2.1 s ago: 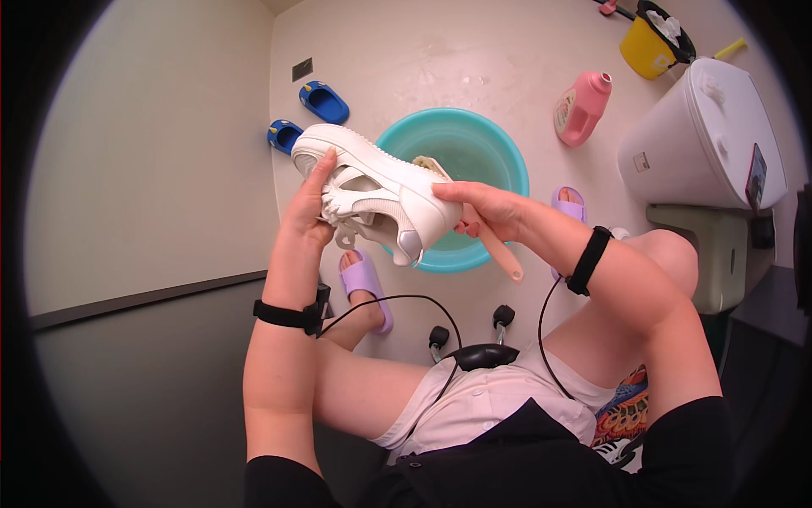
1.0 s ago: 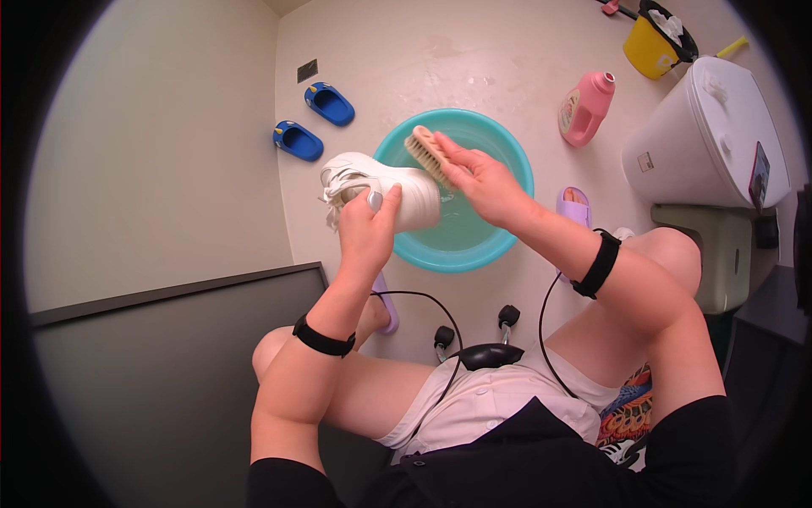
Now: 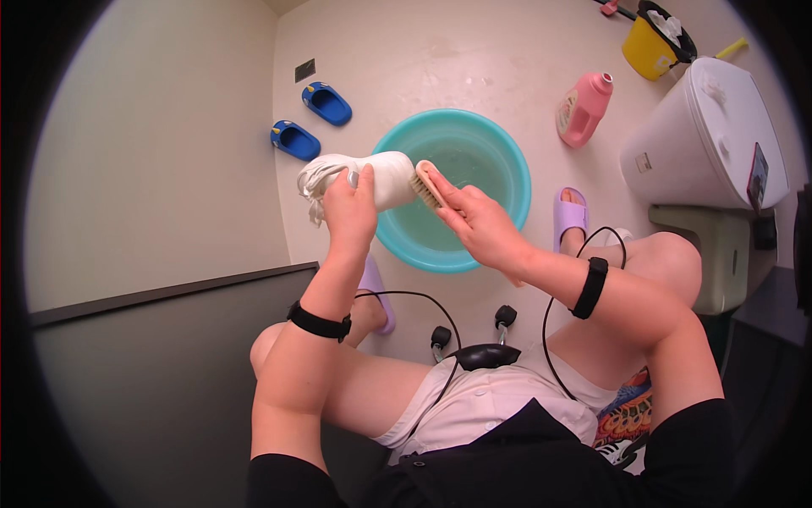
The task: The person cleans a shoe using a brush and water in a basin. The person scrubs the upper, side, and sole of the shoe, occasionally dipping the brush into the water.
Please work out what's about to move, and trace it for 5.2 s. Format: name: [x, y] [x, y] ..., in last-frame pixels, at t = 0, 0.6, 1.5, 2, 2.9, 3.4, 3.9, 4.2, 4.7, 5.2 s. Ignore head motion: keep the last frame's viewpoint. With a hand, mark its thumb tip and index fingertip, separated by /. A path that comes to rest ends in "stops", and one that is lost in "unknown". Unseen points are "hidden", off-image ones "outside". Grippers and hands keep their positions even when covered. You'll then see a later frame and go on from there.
white sneaker: [358, 178] [378, 182] [353, 182] [366, 176] [350, 152] [351, 146] [369, 150] [372, 152] [358, 150] [368, 153]
beige scrub brush: [459, 215] [470, 200] [450, 213] [444, 180] [451, 183] [456, 202] [462, 168] [458, 179] [486, 222] [463, 195]
left hand: [366, 166]/[365, 177] [408, 188]/[399, 199] [349, 160]/[356, 166] [373, 162]/[374, 169] [391, 178]/[379, 190] [384, 179]/[374, 190] [401, 197]/[385, 208] [399, 201]/[385, 211] [384, 187]/[371, 194] [389, 200]/[377, 206]
right hand: [443, 214]/[429, 172] [446, 186]/[436, 151] [431, 209]/[417, 171] [427, 178]/[415, 136] [436, 179]/[417, 145] [442, 196]/[423, 163] [448, 165]/[431, 134] [445, 177]/[428, 150] [482, 222]/[477, 208] [451, 185]/[444, 158]

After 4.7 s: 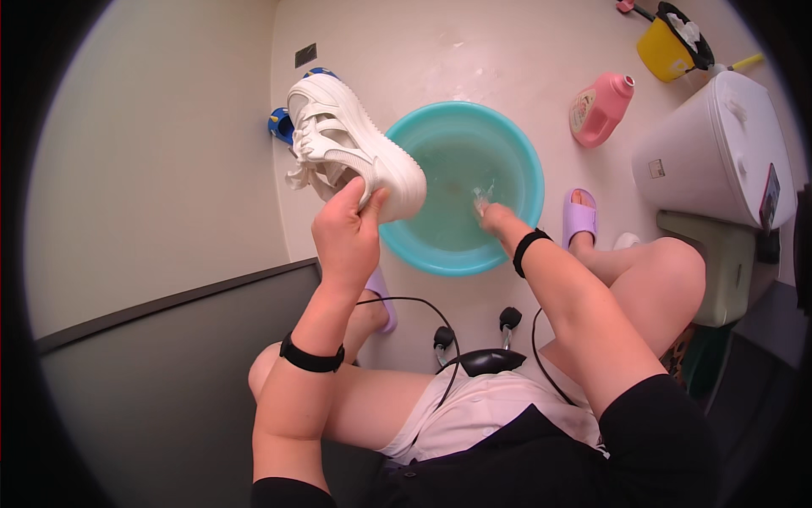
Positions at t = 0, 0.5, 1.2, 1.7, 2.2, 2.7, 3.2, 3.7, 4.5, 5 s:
white sneaker: [354, 149] [365, 151] [369, 151] [367, 151] [354, 149] [348, 156] [361, 164] [364, 164] [357, 163] [367, 143]
beige scrub brush: [490, 218] [468, 197] [473, 202] [454, 201] [463, 191] [471, 219] [484, 189] [468, 212] [460, 212] [465, 197]
left hand: [382, 190]/[369, 197] [388, 203]/[375, 209] [397, 207]/[384, 212] [396, 203]/[381, 210] [381, 178]/[372, 184] [361, 151]/[360, 160] [373, 156]/[369, 168] [361, 149]/[366, 153] [353, 152]/[356, 156] [406, 182]/[394, 192]
right hand: [486, 218]/[480, 204] [456, 186]/[449, 156] [454, 200]/[444, 171] [435, 190]/[420, 158] [450, 186]/[439, 151] [455, 215]/[445, 181] [468, 186]/[462, 152] [452, 207]/[442, 170] [443, 210]/[443, 167] [453, 187]/[453, 149]

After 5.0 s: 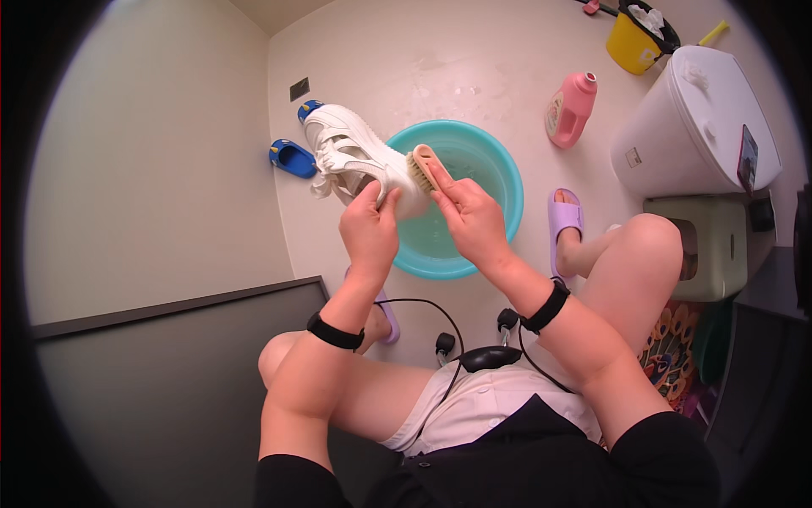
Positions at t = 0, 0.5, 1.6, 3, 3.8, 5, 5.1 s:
white sneaker: [360, 159] [367, 159] [380, 203] [384, 217] [366, 215] [383, 213] [384, 214]
beige scrub brush: [448, 199] [446, 195] [445, 207] [435, 182] [483, 231] [451, 209] [446, 203]
left hand: [396, 190]/[386, 200] [397, 203]/[388, 209] [381, 206]/[372, 196] [376, 181]/[371, 177] [345, 180]/[342, 181] [370, 184]/[365, 181] [371, 184]/[366, 181]
right hand: [437, 192]/[434, 159] [436, 183]/[431, 153] [428, 181]/[426, 172] [425, 177]/[421, 147] [473, 230]/[474, 217] [439, 206]/[432, 181] [436, 200]/[430, 174]

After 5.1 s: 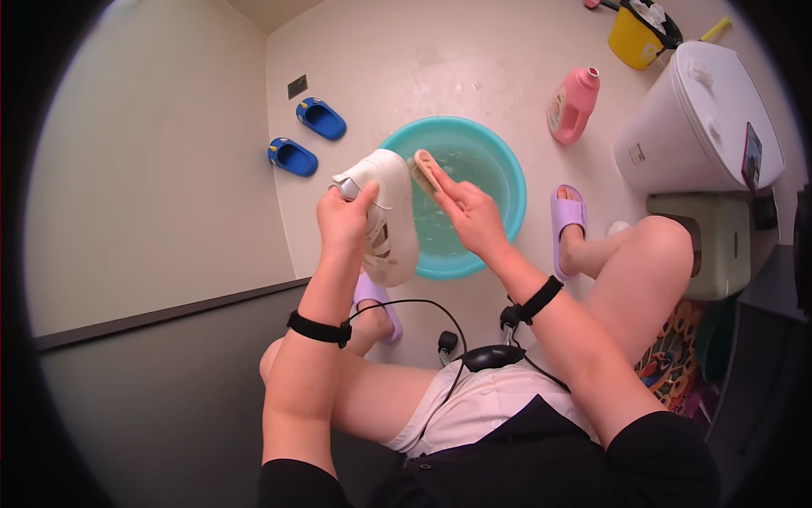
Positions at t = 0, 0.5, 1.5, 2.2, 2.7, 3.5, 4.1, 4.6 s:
white sneaker: [387, 215] [390, 219] [387, 212] [377, 204] [376, 207] [378, 208] [368, 203] [366, 201]
beige scrub brush: [450, 203] [459, 220] [438, 191] [435, 204] [444, 226] [428, 196] [421, 211] [436, 213]
left hand: [374, 184]/[368, 181] [375, 186]/[371, 183] [370, 181]/[366, 178] [346, 171]/[341, 169] [343, 174]/[338, 172] [354, 175]/[350, 170] [345, 172]/[340, 169] [331, 171]/[326, 168]
right hand: [441, 200]/[434, 174] [446, 214]/[440, 187] [422, 190]/[411, 158] [416, 204]/[404, 174] [425, 233]/[412, 204] [405, 199]/[392, 168] [401, 216]/[386, 185] [418, 219]/[403, 190]

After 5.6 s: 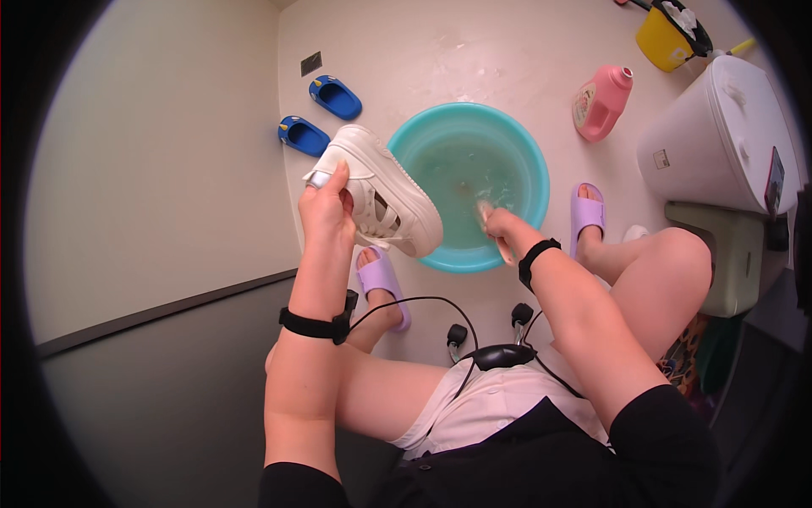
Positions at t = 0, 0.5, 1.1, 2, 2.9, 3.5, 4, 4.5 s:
white sneaker: [379, 192] [399, 194] [397, 197] [399, 195] [388, 204] [406, 201] [367, 179] [365, 183]
beige scrub brush: [496, 231] [466, 188] [479, 224] [466, 216] [503, 216] [437, 174] [486, 201] [491, 215]
left hand: [342, 160]/[336, 159] [379, 165]/[374, 161] [375, 165]/[369, 160] [353, 163]/[356, 162] [399, 218]/[397, 210] [421, 218]/[418, 211] [375, 185]/[375, 176] [368, 182]/[365, 173]
right hand: [493, 225]/[491, 217] [455, 179]/[459, 146] [462, 222]/[459, 189] [434, 247]/[472, 171] [491, 215]/[495, 197] [424, 170]/[412, 143] [475, 195]/[466, 173] [481, 210]/[474, 187]

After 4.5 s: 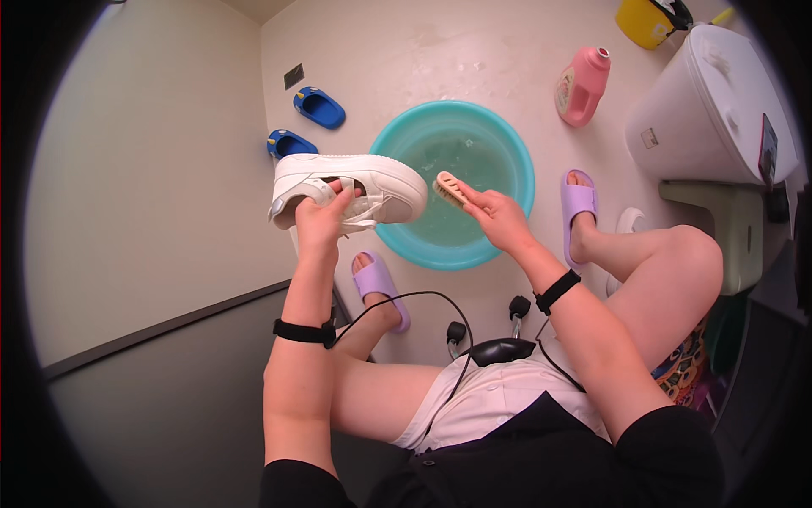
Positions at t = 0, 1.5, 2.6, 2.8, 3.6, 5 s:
white sneaker: [349, 190] [357, 183] [359, 183] [356, 184] [357, 191] [326, 175]
beige scrub brush: [477, 211] [447, 170] [489, 223] [476, 214] [474, 202] [450, 200]
left hand: [351, 189]/[348, 181] [334, 180]/[335, 172] [344, 183]/[344, 174] [347, 186]/[346, 177] [355, 192]/[353, 184] [304, 179]/[326, 168]
right hand: [467, 206]/[458, 184] [435, 173]/[424, 140] [485, 219]/[484, 205] [468, 204]/[466, 188] [464, 201]/[458, 178] [445, 192]/[445, 179]

